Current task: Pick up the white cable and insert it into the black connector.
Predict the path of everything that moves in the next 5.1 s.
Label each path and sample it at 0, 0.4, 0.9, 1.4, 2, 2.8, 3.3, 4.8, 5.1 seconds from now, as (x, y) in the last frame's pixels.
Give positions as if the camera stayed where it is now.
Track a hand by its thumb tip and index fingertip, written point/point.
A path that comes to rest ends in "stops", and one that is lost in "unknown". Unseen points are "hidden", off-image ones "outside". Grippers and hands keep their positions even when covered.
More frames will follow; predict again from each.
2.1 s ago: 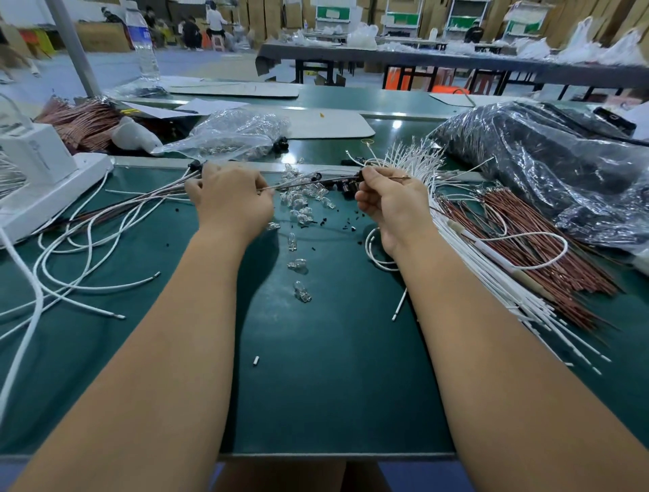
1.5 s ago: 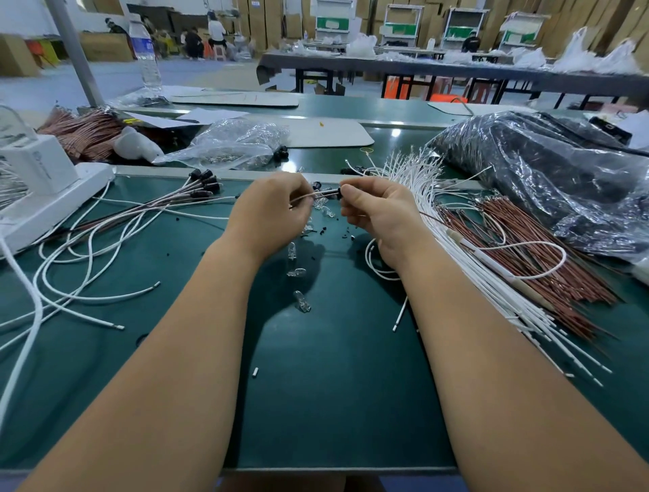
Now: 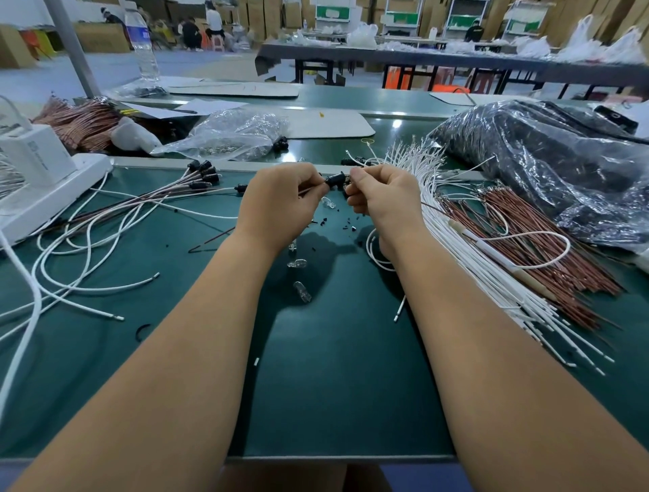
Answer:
black connector with white and brown cables: (336, 182) (336, 181) (329, 186) (304, 182) (324, 191) (324, 190) (303, 170) (325, 191) (326, 192)
brown cable: (431, 207) (429, 206) (424, 204) (407, 198) (433, 207) stops
small clear bulb: (293, 246) (293, 246) (293, 246) (293, 246) (293, 246) (293, 246) (293, 246) (343, 187) (339, 185)
left hand: (325, 183)/(322, 188) (324, 183)/(318, 192) (317, 191)/(322, 193) (295, 185)/(297, 194) (314, 196)/(320, 205) (314, 194)/(319, 202) (294, 180)/(304, 189) (315, 195)/(320, 202) (316, 197)/(322, 203)
right hand: (352, 172)/(351, 180) (360, 165)/(346, 184) (339, 177)/(340, 185) (309, 223)/(305, 218) (354, 174)/(346, 165) (343, 186)/(333, 183) (360, 190)/(354, 185) (347, 178)/(346, 187) (343, 181)/(342, 183)

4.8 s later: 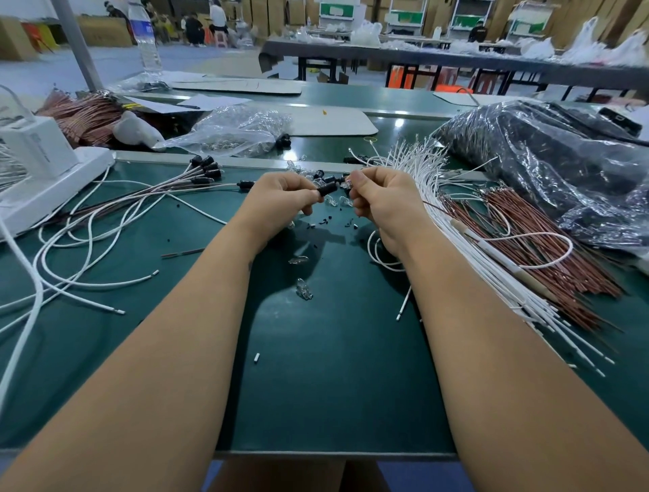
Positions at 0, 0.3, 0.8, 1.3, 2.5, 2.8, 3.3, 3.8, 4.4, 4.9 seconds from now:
black connector with white and brown cables: (328, 189) (329, 190) (329, 189) (333, 190) (337, 193) (335, 191) (336, 189) (347, 188) (323, 177) (327, 186)
left hand: (317, 193)/(323, 199) (318, 194)/(324, 200) (319, 193)/(326, 200) (324, 193)/(324, 202) (330, 192)/(327, 205) (327, 189)/(326, 202) (328, 189)/(326, 200) (339, 191)/(337, 203) (319, 180)/(321, 187) (317, 192)/(322, 195)
right hand: (350, 176)/(349, 185) (346, 178)/(345, 181) (344, 180)/(343, 183) (343, 182)/(342, 187) (347, 183)/(352, 192) (345, 182)/(351, 192) (345, 182)/(350, 192) (359, 178)/(354, 185) (378, 172)/(371, 178) (353, 176)/(350, 180)

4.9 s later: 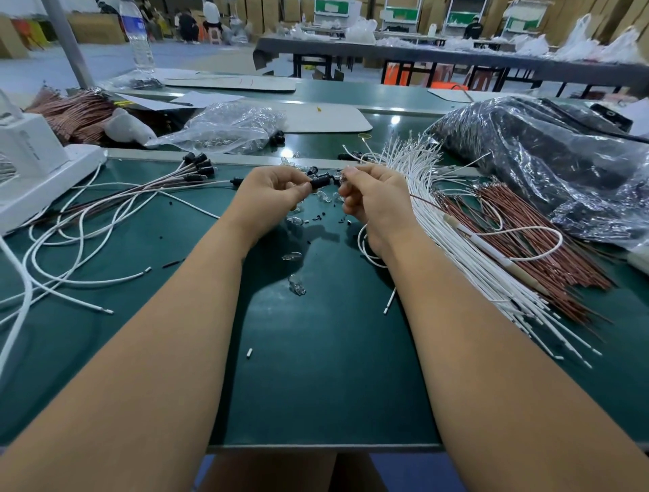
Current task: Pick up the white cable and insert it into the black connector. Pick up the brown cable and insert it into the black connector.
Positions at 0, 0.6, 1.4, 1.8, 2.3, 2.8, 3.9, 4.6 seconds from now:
black connector with white and brown cables: (319, 182) (325, 186) (331, 177) (332, 174) (348, 167) (370, 147) (224, 154) (218, 155)
left hand: (310, 187)/(314, 191) (318, 190)/(319, 195) (324, 183)/(323, 191) (325, 177)/(328, 185) (331, 174)/(334, 186) (258, 162)/(260, 180) (238, 170)/(221, 169) (314, 180)/(330, 183)
right hand: (345, 171)/(342, 176) (337, 177)/(338, 183) (341, 166)/(336, 178) (339, 170)/(337, 170) (360, 159)/(357, 163) (369, 154)/(383, 146) (402, 173)/(392, 158) (343, 230)/(362, 240)

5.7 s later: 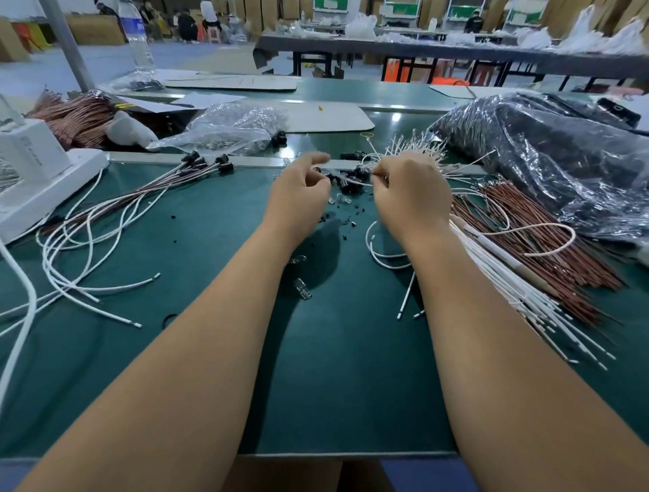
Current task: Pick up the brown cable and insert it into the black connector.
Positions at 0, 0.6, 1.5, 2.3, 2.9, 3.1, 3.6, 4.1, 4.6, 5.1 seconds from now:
black connector: hidden hidden hidden (342, 176) (349, 164) (328, 167) (323, 177) (322, 179) (318, 174) (327, 177)
brown cable: (355, 181) (342, 172) (369, 174) (373, 149) (367, 131) (348, 130) (406, 161) (408, 154) (398, 159) (404, 166)
left hand: (320, 181)/(333, 159) (332, 169)/(332, 170) (311, 189)/(320, 176) (308, 195)/(327, 193) (324, 175)/(331, 149) (332, 173)/(332, 155) (324, 187)/(322, 166) (325, 188)/(324, 171) (323, 186)/(316, 171) (326, 183)/(323, 167)
right hand: (380, 166)/(377, 168) (356, 186)/(345, 180) (405, 157)/(400, 160) (350, 176)/(344, 185) (366, 160)/(352, 165) (347, 167)/(334, 167) (384, 157)/(370, 161) (371, 160)/(359, 168) (366, 162)/(354, 167) (356, 172)/(355, 168)

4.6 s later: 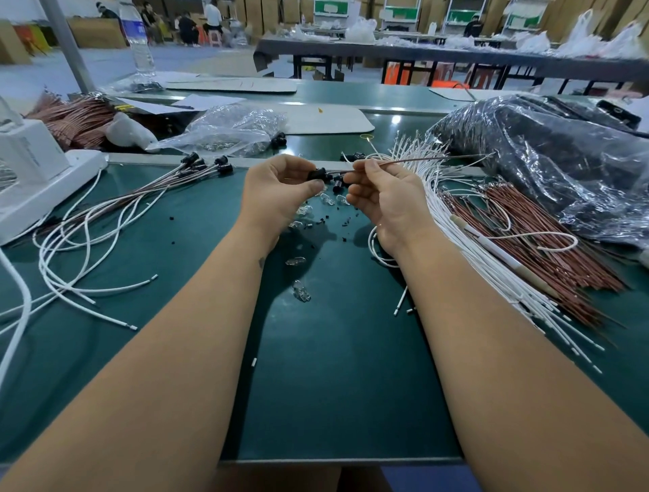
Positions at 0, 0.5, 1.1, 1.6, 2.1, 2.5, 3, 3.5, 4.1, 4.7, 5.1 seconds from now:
black connector: (317, 175) (327, 178) (334, 177) (346, 180) (337, 182) (320, 178) (328, 184) (320, 181) (334, 185) (334, 185) (326, 182)
brown cable: (399, 160) (404, 167) (390, 172) (333, 174) (320, 184) (300, 181) (306, 186) (298, 184) (307, 189) (217, 229) (214, 229)
left hand: (323, 187)/(315, 172) (325, 184)/(322, 168) (330, 190)/(326, 169) (275, 165)/(281, 158) (324, 181)/(337, 175) (301, 176)/(312, 175) (311, 183)/(318, 188) (305, 180)/(312, 186) (319, 185)/(324, 189) (326, 183)/(323, 187) (322, 182)/(316, 185)
right hand: (366, 163)/(354, 169) (356, 173)/(355, 169) (343, 172)/(342, 172) (349, 180)/(353, 174) (336, 191)/(343, 179) (355, 167)/(353, 165) (356, 168)/(356, 179) (351, 180)/(348, 171) (346, 179)/(346, 182) (346, 182)/(341, 184) (409, 177)/(401, 164)

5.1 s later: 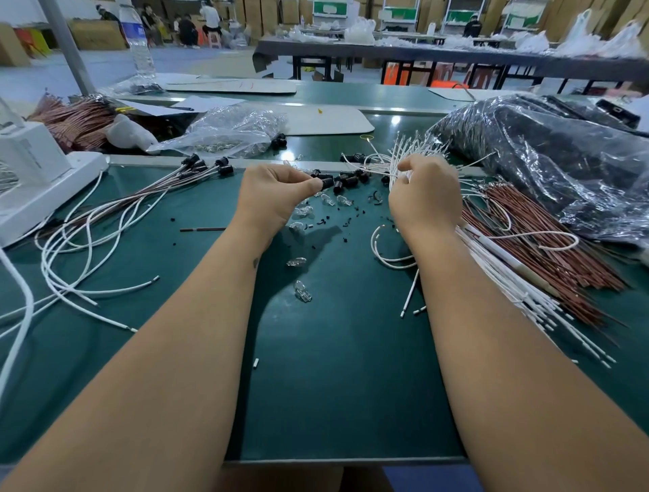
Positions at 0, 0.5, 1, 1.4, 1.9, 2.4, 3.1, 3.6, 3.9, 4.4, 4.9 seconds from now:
black connector: (327, 183) (334, 189) (336, 178) (337, 156) (282, 135) (283, 141) (323, 175) (331, 176) (331, 174) (326, 179) (368, 141)
brown cable: (215, 229) (216, 229) (223, 228) (219, 227) (200, 237) (192, 247) (202, 241) (203, 242) (205, 242) (214, 229) (195, 177)
white cable: hidden (369, 183) (359, 149) (358, 157) (351, 165) (394, 125) (412, 126) (411, 128) (390, 145) (362, 162) (313, 155)
bundle of white cables: (477, 252) (484, 253) (463, 250) (441, 231) (394, 233) stops
left hand: (322, 182)/(317, 185) (327, 186)/(323, 190) (324, 172)/(328, 184) (324, 160)/(326, 164) (274, 145)/(275, 148) (274, 147)/(278, 150) (311, 179)/(313, 179) (319, 181)/(320, 178) (319, 174)/(320, 176) (324, 185)/(324, 183) (266, 176)/(259, 184)
right hand: (409, 177)/(401, 164) (424, 196)/(415, 195) (372, 160)/(366, 167) (339, 181)/(339, 186) (386, 178)/(411, 194) (412, 132)/(395, 143) (372, 144)/(372, 146) (372, 153)/(370, 153) (344, 169)/(348, 170) (333, 181)/(333, 177) (366, 147)/(370, 137)

